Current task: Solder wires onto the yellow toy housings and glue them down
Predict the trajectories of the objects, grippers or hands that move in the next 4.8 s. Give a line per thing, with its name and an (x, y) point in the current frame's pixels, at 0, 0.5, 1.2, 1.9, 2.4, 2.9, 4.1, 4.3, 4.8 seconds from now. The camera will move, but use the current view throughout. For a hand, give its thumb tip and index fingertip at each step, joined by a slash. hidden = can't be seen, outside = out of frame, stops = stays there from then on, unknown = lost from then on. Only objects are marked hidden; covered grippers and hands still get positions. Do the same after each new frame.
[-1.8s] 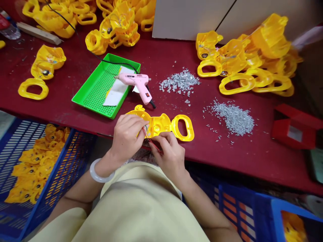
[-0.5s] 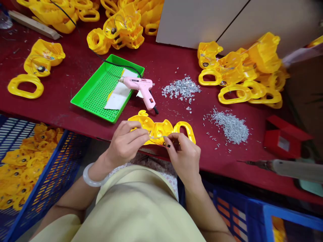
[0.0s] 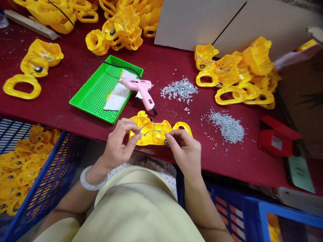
small round speaker with wires: (167, 143) (154, 136) (156, 135) (160, 134) stops
left hand: (139, 137)/(140, 130) (156, 141)/(152, 137) (152, 137)/(153, 140) (154, 140)/(155, 138) (154, 140)/(156, 138) (154, 139)/(156, 136) (155, 142)/(153, 141) stops
right hand: (167, 134)/(168, 137) (161, 140)/(155, 138) (158, 139)/(159, 134) (164, 134)/(163, 134) (163, 132)/(163, 134) (163, 135)/(162, 132) (160, 128)/(166, 128) (160, 128)/(167, 129) (159, 129)/(167, 131)

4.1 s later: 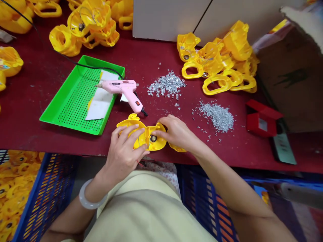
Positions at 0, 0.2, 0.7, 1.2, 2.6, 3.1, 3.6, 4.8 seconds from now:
yellow toy housing half with loop handle: (150, 136) (151, 135) (152, 136) (151, 136) (159, 135) stops
gray electric screwdriver: (304, 195) (304, 195) (304, 195) (304, 195) (304, 195) (304, 195) outside hidden
small round speaker with wires: (153, 138) (154, 137) (153, 138) (160, 137) stops

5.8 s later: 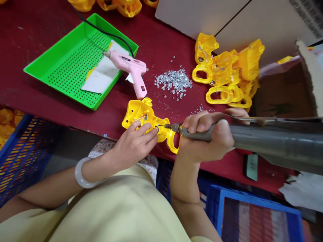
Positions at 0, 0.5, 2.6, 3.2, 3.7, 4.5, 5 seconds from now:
gray electric screwdriver: (247, 137) (244, 130) (263, 207) (268, 207) (265, 204) (261, 176) (243, 158)
left hand: (153, 140)/(157, 137) (155, 140)/(155, 138) (165, 153)/(167, 155) (165, 156)/(168, 157) (167, 156)/(168, 157) (158, 135)/(172, 120) (155, 132)/(167, 119)
right hand: (218, 121)/(232, 115) (202, 113)/(212, 110) outside unknown

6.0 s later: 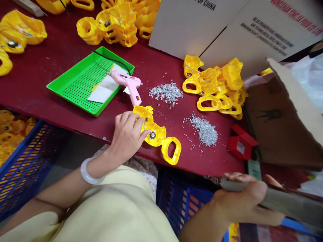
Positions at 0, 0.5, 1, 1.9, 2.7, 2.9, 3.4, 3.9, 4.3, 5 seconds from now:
yellow toy housing half with loop handle: (154, 133) (155, 135) (159, 142) (139, 149) (142, 151) (142, 152) (142, 151) (143, 147) (148, 148) (146, 148)
gray electric screwdriver: (273, 198) (287, 202) (271, 188) (271, 188) (271, 188) (271, 188) (271, 188) (271, 188) outside outside
left hand: (149, 130)/(144, 120) (146, 120)/(149, 122) (154, 126)/(159, 128) (146, 128)/(148, 129) (150, 131)/(154, 130) (152, 133)/(156, 129) (153, 131)/(157, 131) (156, 129)/(156, 129) (158, 130)/(162, 130) (155, 133)/(161, 129)
right hand: (251, 181)/(267, 178) (268, 192)/(289, 190) (250, 188)/(246, 174) (149, 157)/(147, 154) (156, 133)/(154, 130) (158, 134)/(154, 133) (160, 132)/(156, 135) outside (271, 173)/(277, 169) (260, 146)/(269, 146)

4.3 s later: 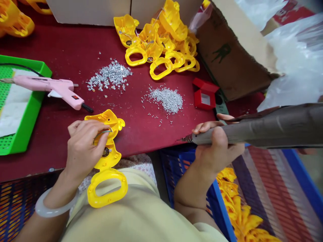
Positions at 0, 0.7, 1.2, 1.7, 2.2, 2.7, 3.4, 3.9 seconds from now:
yellow toy housing half with loop handle: (107, 155) (107, 156) (106, 162) (106, 156) (106, 156) (106, 156) (103, 161) (101, 162)
gray electric screwdriver: (257, 130) (239, 112) hidden hidden hidden (228, 91) hidden hidden
left hand: (106, 133)/(110, 131) (105, 137)/(108, 131) (116, 138)/(121, 135) (147, 112)/(146, 119) (142, 98)/(144, 102) (124, 111)/(127, 110) (112, 151)/(114, 143) (103, 151)/(106, 154)
right hand: (215, 127)/(220, 119) (199, 103)/(206, 100) (193, 103)/(200, 98) (221, 102)/(228, 95) (226, 111)/(235, 105) (173, 90)/(178, 85) unknown

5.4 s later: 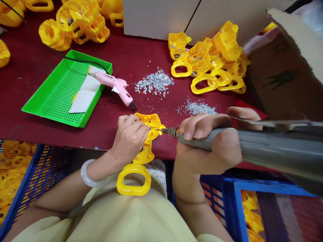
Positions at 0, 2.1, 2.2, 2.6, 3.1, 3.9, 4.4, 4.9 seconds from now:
yellow toy housing half with loop handle: (143, 152) (145, 154) (146, 155) (143, 151) (156, 145) (157, 140) (157, 139) (155, 142)
gray electric screwdriver: hidden hidden hidden (282, 188) (294, 207) stops
left hand: (150, 130)/(149, 132) (150, 130)/(147, 137) (149, 131)/(146, 138) (134, 118)/(135, 118) (124, 140)/(126, 124) (150, 149)/(148, 147) (148, 147)/(147, 148) (143, 146)/(144, 146)

